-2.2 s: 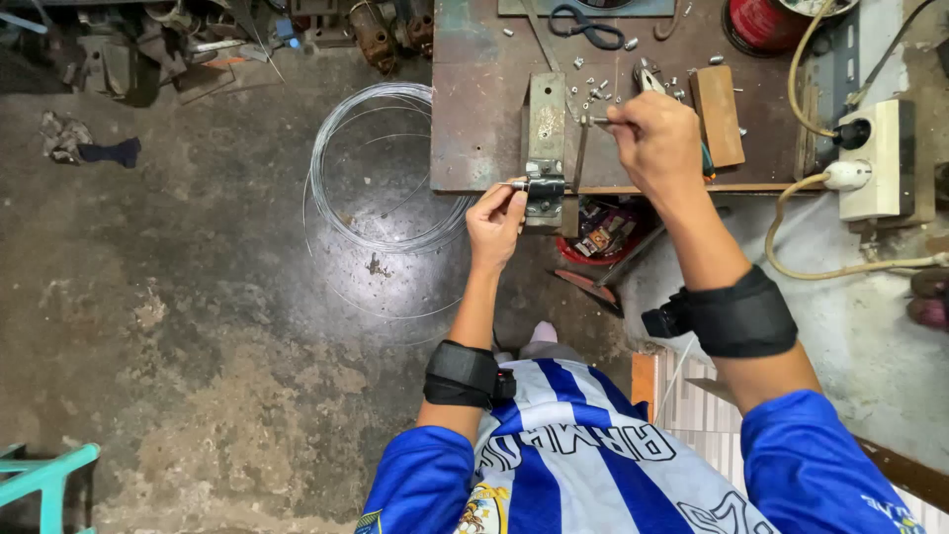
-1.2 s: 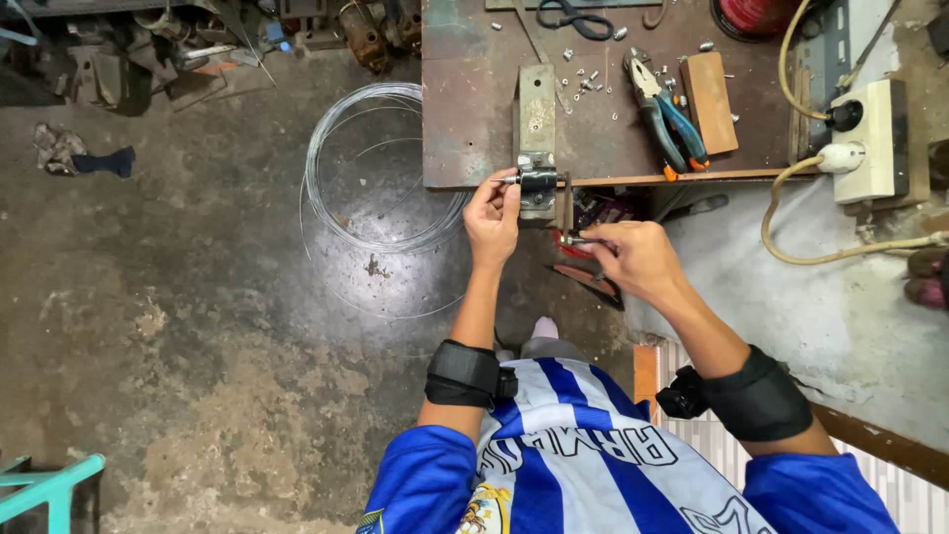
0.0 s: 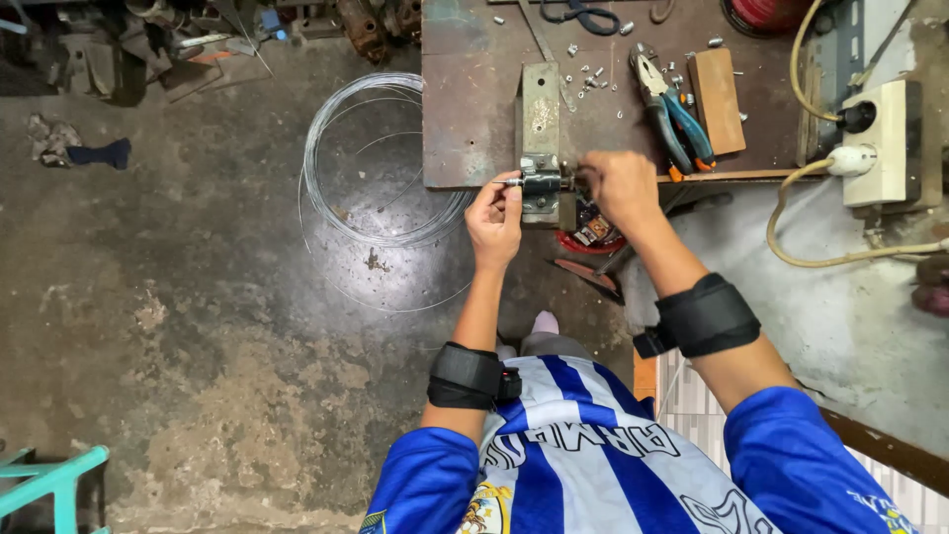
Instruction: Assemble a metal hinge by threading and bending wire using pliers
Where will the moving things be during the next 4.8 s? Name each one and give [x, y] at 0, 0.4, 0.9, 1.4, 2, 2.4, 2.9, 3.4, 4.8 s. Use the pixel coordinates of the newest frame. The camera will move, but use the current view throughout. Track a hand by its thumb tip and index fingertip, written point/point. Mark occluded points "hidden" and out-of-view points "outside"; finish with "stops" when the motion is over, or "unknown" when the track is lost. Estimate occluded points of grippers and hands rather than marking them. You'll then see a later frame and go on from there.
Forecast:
metal crank handle of the winding jig: [575, 175] [572, 233] [587, 138] [577, 183] [583, 182] [570, 145] [577, 184] stops
right hand: [586, 172]/[583, 163] [592, 250]/[590, 239] [627, 137]/[624, 132] [596, 195]/[592, 187] [629, 186]/[621, 179] [588, 140]/[588, 131] [592, 193]/[580, 185] [589, 197]/[577, 187] [593, 207]/[586, 207]

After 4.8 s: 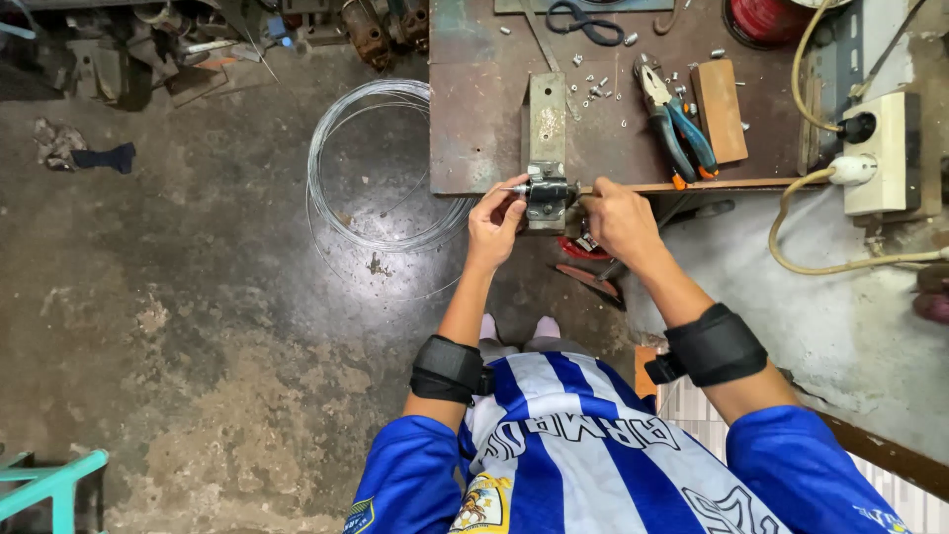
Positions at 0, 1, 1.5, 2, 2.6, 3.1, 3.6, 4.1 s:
metal crank handle of the winding jig: [580, 191] [582, 124] [579, 194] [592, 180] [574, 155] [584, 207] [588, 222] [579, 139]
left hand: [525, 200]/[526, 181] [520, 188]/[522, 170] [522, 190]/[527, 179] [523, 189]/[526, 170] [516, 190]/[523, 178] [522, 195]/[531, 208] [519, 194]/[531, 203] [518, 191]/[530, 188]
right hand: [596, 210]/[589, 209] [612, 116]/[607, 108] [597, 216]/[600, 217] [634, 187]/[622, 172] [593, 154]/[585, 143] [598, 228]/[584, 220] [621, 245]/[611, 231] [602, 134]/[593, 123]

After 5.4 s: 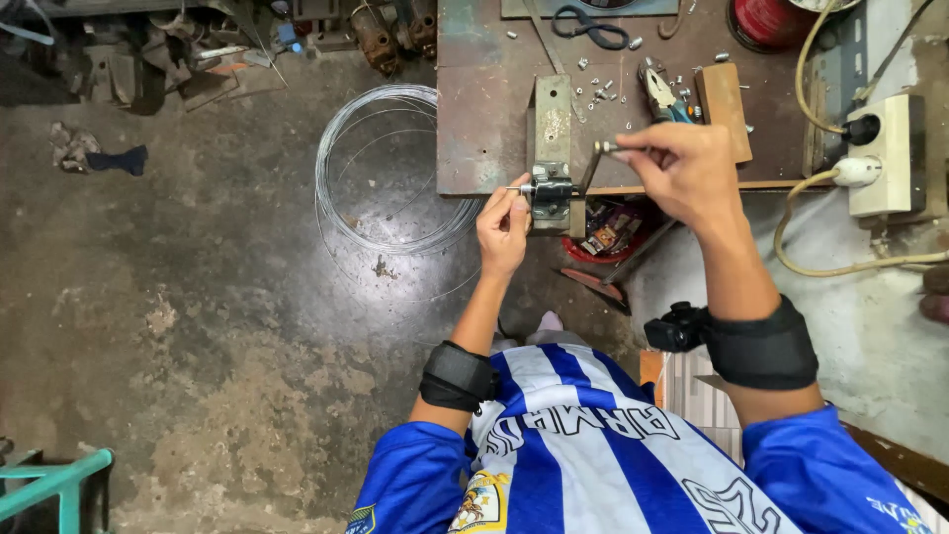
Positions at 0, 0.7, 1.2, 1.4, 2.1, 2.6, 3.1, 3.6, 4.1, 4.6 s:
metal crank handle of the winding jig: [596, 156] [599, 139] [597, 139] [594, 142] [582, 169] [586, 155] [612, 161] [590, 210] [602, 156] [587, 214]
small coiled wire spring: [525, 188] [528, 191] [526, 189] [528, 189] [527, 191] [533, 187] [537, 192] [512, 193] [489, 193] [467, 194]
long thin steel wire: [472, 279] [517, 277] [514, 277] [513, 276] hidden hidden [515, 277] [522, 284] [513, 279] [477, 282]
left hand: [523, 197]/[527, 177] [531, 194]/[532, 182] [529, 193]/[525, 182] [530, 194]/[525, 182] [525, 195]/[526, 188] [530, 191]/[533, 180] [539, 192]/[534, 183] [533, 191]/[532, 195] [524, 193]/[522, 193] [469, 192]/[478, 189]
right hand: [624, 154]/[624, 139] [612, 130]/[616, 117] [610, 127]/[610, 115] [609, 134]/[606, 121] [605, 159]/[595, 150] [603, 150]/[604, 137] [626, 149]/[638, 140] [598, 225]/[599, 212] [629, 175]/[648, 127] [607, 229]/[613, 210]

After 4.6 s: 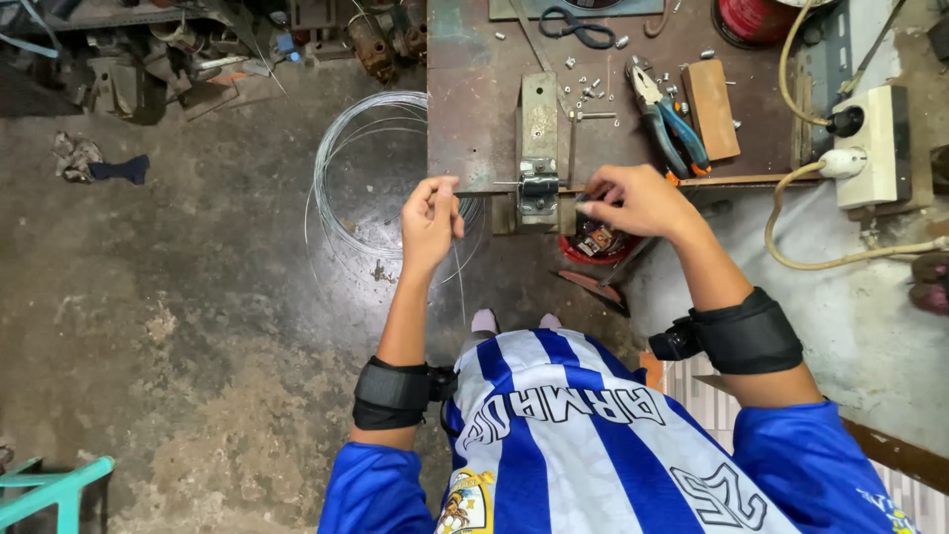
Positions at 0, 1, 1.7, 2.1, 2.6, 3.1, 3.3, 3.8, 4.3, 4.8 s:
blue and black handled pliers: [661, 114] [639, 112] [609, 130] [593, 141] [565, 148] [516, 173] [526, 170] [513, 181] [498, 188] [504, 178]
small coiled wire spring: [448, 188] [491, 176] [521, 170] [518, 164] [512, 141] [525, 163] [535, 170] stops
long thin steel wire: [460, 274] [468, 255] hidden hidden [473, 252] [487, 247] [492, 250] [492, 250] hidden hidden
left hand: [449, 186]/[459, 183] [480, 195]/[486, 169] [512, 177]/[521, 162] [499, 178]/[516, 155] [500, 166]/[504, 130] [506, 195]/[521, 151] [516, 197]/[534, 158] [512, 200]/[532, 166] [516, 200]/[534, 169] [517, 183]/[534, 163]
right hand: [584, 219]/[590, 200] [637, 147]/[661, 130] [605, 173]/[622, 164] [590, 190]/[610, 184] [570, 225]/[589, 211] [568, 231]/[576, 212] [571, 233]/[579, 217] [573, 238]/[576, 221] [571, 237]/[582, 230] [567, 234]/[570, 224]

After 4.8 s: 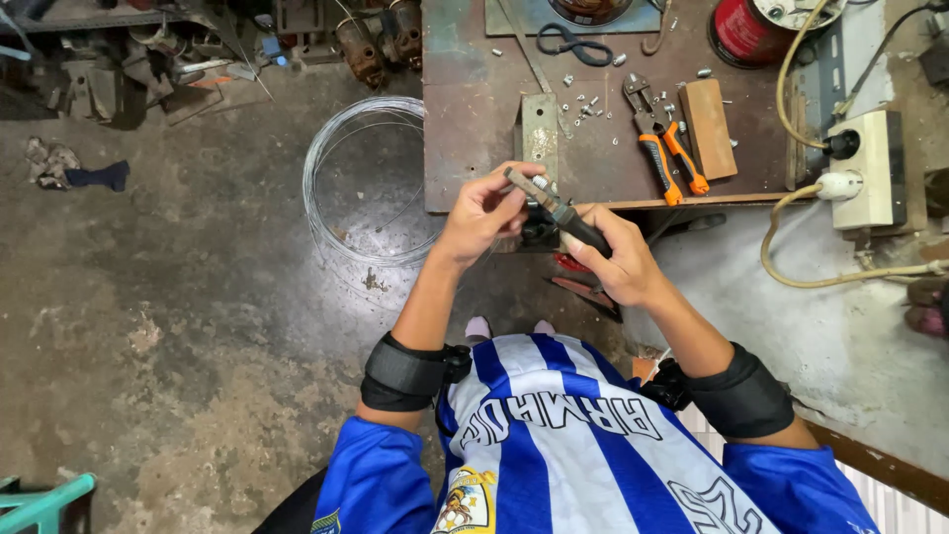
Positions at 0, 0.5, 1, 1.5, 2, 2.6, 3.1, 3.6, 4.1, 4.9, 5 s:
blue and black handled pliers: [559, 211] [557, 198] [567, 189] [577, 177] [581, 162] [579, 169] [579, 177] [621, 126] [615, 119] [591, 121] [590, 120]
small coiled wire spring: [540, 181] [535, 167] [544, 153] [562, 141] [571, 127] [575, 132] [546, 124] [524, 136] [535, 128] [541, 137] [546, 140]
left hand: [524, 193]/[541, 173] [513, 165]/[536, 159] [525, 151]/[547, 146] [545, 139]/[569, 131] [555, 121]/[580, 115] [562, 123]/[583, 122] [539, 125]/[562, 114] [519, 126]/[535, 120] [535, 126]/[541, 113] [537, 133]/[546, 133] [541, 136]/[549, 136]
right hand: [572, 244]/[575, 234] [568, 234]/[565, 205] [555, 239]/[578, 229] [580, 223]/[579, 209] [585, 207]/[589, 197] [576, 213]/[583, 203] [588, 221]/[582, 201] [614, 166]/[631, 143] [598, 142]/[639, 115] [587, 137]/[607, 106] [571, 146]/[581, 116]

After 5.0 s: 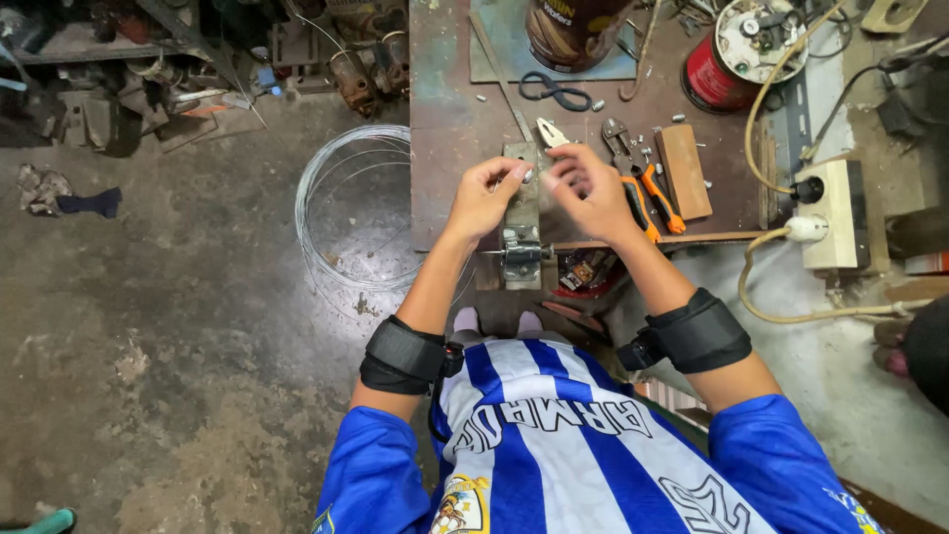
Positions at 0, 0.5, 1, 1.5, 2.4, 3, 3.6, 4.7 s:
small coiled wire spring: [528, 174] [559, 178] [645, 139] hidden hidden hidden hidden hidden
long thin steel wire: [470, 276] [470, 276] [470, 276] [470, 276] [501, 326] [491, 311] [502, 332] [504, 325]
left hand: [523, 170]/[531, 170] [513, 182]/[522, 163] [487, 206]/[481, 180] [472, 202]/[466, 191] [508, 250]/[489, 224] [505, 246]/[501, 229] [508, 251]/[506, 235] [512, 248]/[513, 235]
right hand: [551, 179]/[559, 152] [553, 183]/[560, 174] [645, 137]/[658, 117] [577, 210]/[578, 193] [558, 248]/[552, 225] [559, 237]/[552, 223] stops

